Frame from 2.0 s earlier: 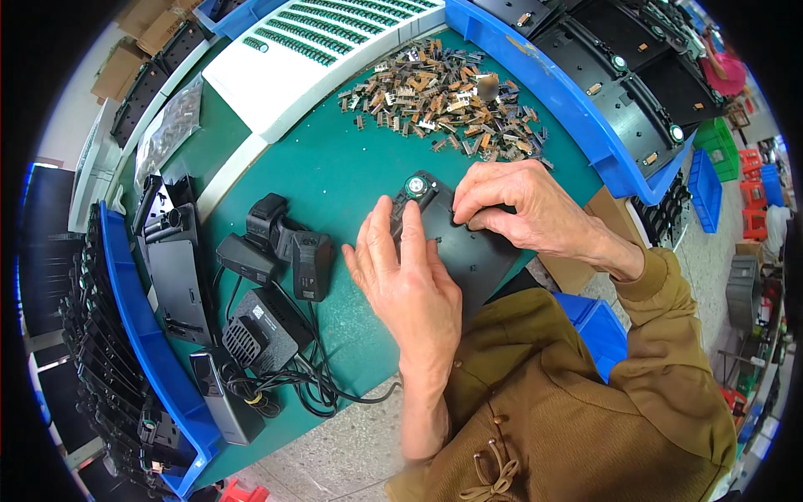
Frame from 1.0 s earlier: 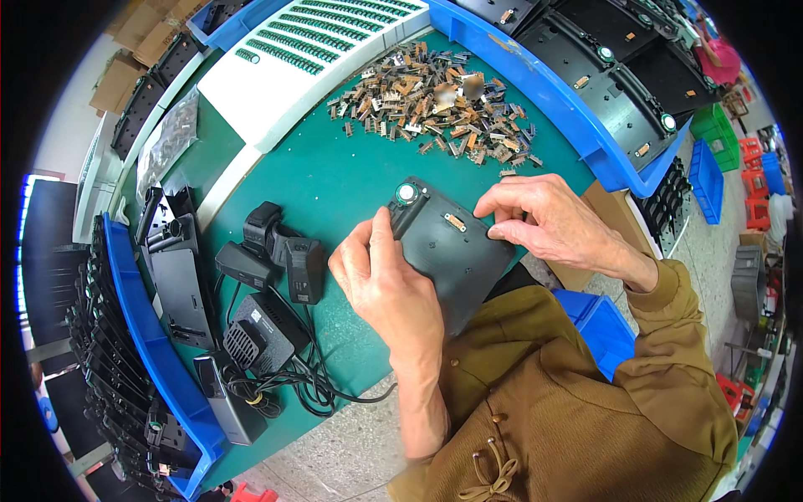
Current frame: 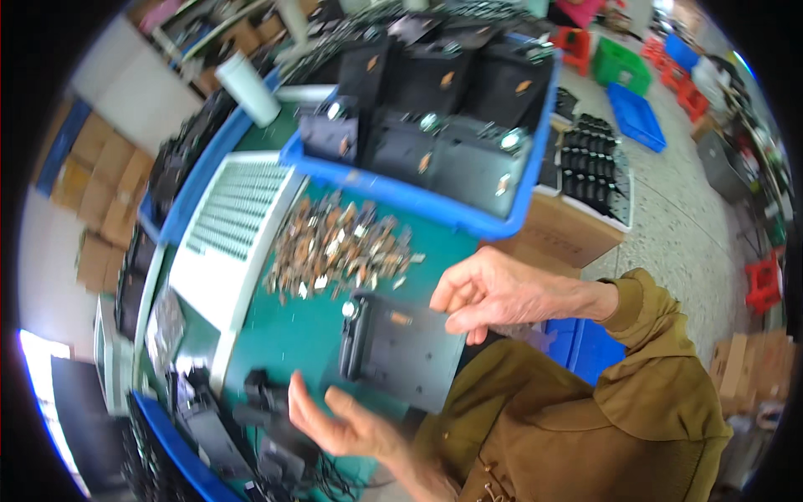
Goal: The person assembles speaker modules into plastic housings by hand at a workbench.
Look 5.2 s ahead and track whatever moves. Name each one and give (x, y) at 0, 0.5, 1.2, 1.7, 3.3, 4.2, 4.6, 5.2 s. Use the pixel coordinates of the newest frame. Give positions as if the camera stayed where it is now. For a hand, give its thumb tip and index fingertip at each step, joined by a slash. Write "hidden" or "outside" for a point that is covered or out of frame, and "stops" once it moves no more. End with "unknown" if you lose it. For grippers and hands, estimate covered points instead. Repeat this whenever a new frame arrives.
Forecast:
black plastic housing panel with speaker module: (401, 351) (545, 61) (554, 44) (512, 12) (451, 29) (447, 32) (452, 39) (461, 39)
left hand: (329, 386)/(296, 376) (327, 388)/(300, 372) (329, 384)/(310, 374) (335, 382)/(319, 373) (365, 379)/(345, 362) stops
right hand: (452, 324)/(443, 312) (607, 78)/(593, 73) (582, 57)/(583, 58) (545, 26)/(546, 26) (471, 34)/(472, 29) (473, 28)/(483, 33) (463, 28)/(459, 9) (482, 25)/(483, 21)

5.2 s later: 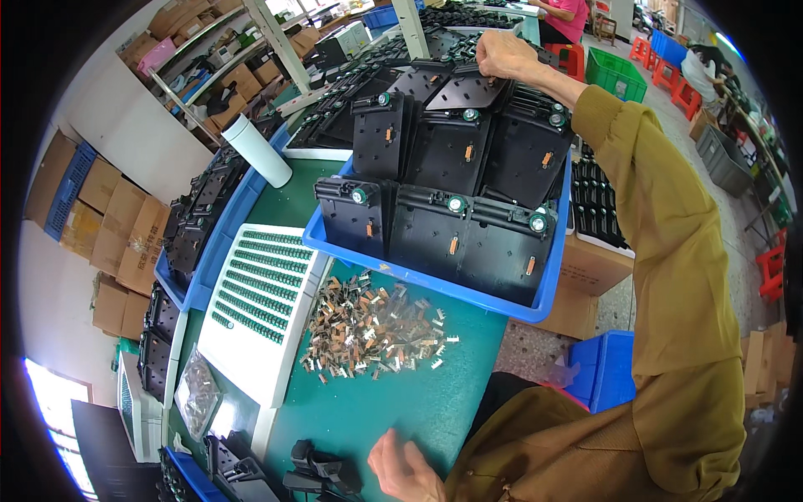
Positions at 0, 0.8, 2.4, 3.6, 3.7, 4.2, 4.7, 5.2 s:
left hand: (410, 443)/(391, 434) (410, 444)/(391, 435) outside unknown
right hand: (487, 74)/(487, 68) (470, 78)/(464, 65) (448, 420)/(434, 418) (441, 406)/(430, 401) stops

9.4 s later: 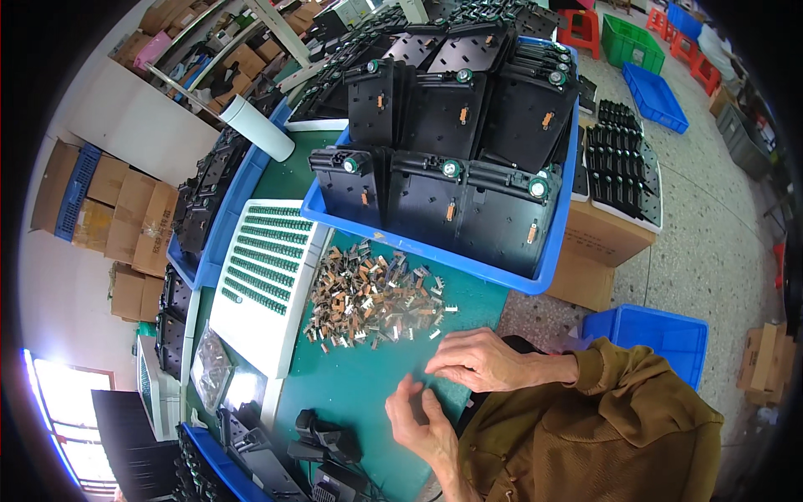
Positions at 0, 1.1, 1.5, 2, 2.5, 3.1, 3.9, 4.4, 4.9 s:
left hand: (426, 393)/(408, 379) (436, 395)/(423, 383) (448, 394)/(437, 381) (442, 393)/(437, 378) (434, 392)/(432, 376) (424, 396)/(417, 380) (393, 399)/(383, 382) (402, 405)/(394, 390) (421, 406)/(415, 388)
right hand: (443, 376)/(431, 368) (439, 382)/(433, 375) (443, 371)/(436, 363) (438, 362)/(436, 357) (430, 360)/(431, 356) (424, 368)/(424, 362) (421, 372)/(431, 368) (419, 373)/(425, 369) (427, 371)/(426, 364)

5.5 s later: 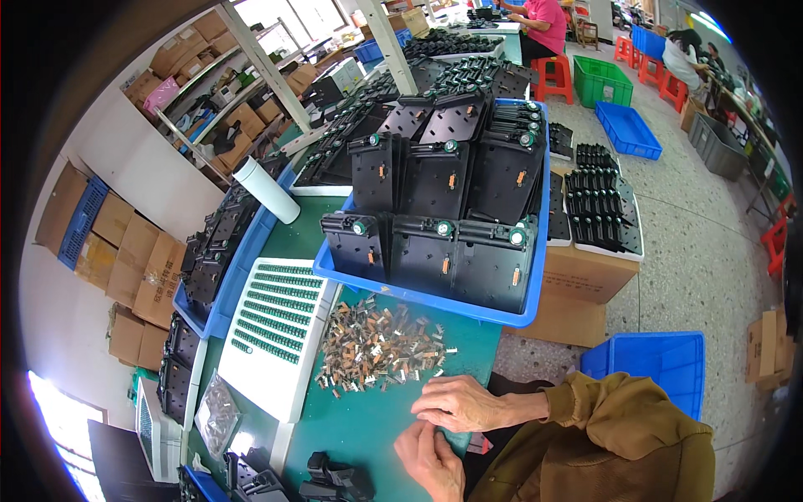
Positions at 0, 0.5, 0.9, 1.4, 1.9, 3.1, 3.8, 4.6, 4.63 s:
left hand: (439, 436)/(432, 421) (439, 435)/(435, 423) (438, 436)/(433, 422) (439, 436)/(436, 424) (452, 432)/(444, 416) (459, 430)/(451, 415) (420, 452)/(415, 446) (403, 464)/(382, 452) (403, 464)/(382, 452)
right hand: (423, 416)/(419, 410) (424, 413)/(418, 406) (423, 414)/(421, 409) (425, 415)/(419, 409) (436, 403)/(429, 398) (397, 435)/(396, 434) (394, 438)/(388, 435) (385, 443)/(382, 443) (384, 444)/(382, 444)

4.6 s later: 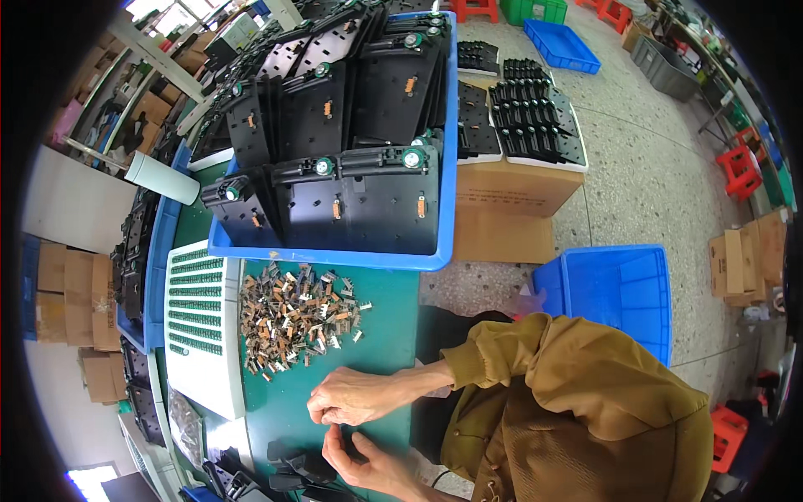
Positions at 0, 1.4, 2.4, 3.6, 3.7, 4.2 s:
left hand: (355, 436)/(331, 428) (351, 436)/(333, 434) (371, 421)/(359, 412) (377, 416)/(362, 410) stops
right hand: (329, 420)/(327, 420) (329, 443)/(327, 432) (662, 451)/(684, 450) outside outside (649, 474)/(635, 499)

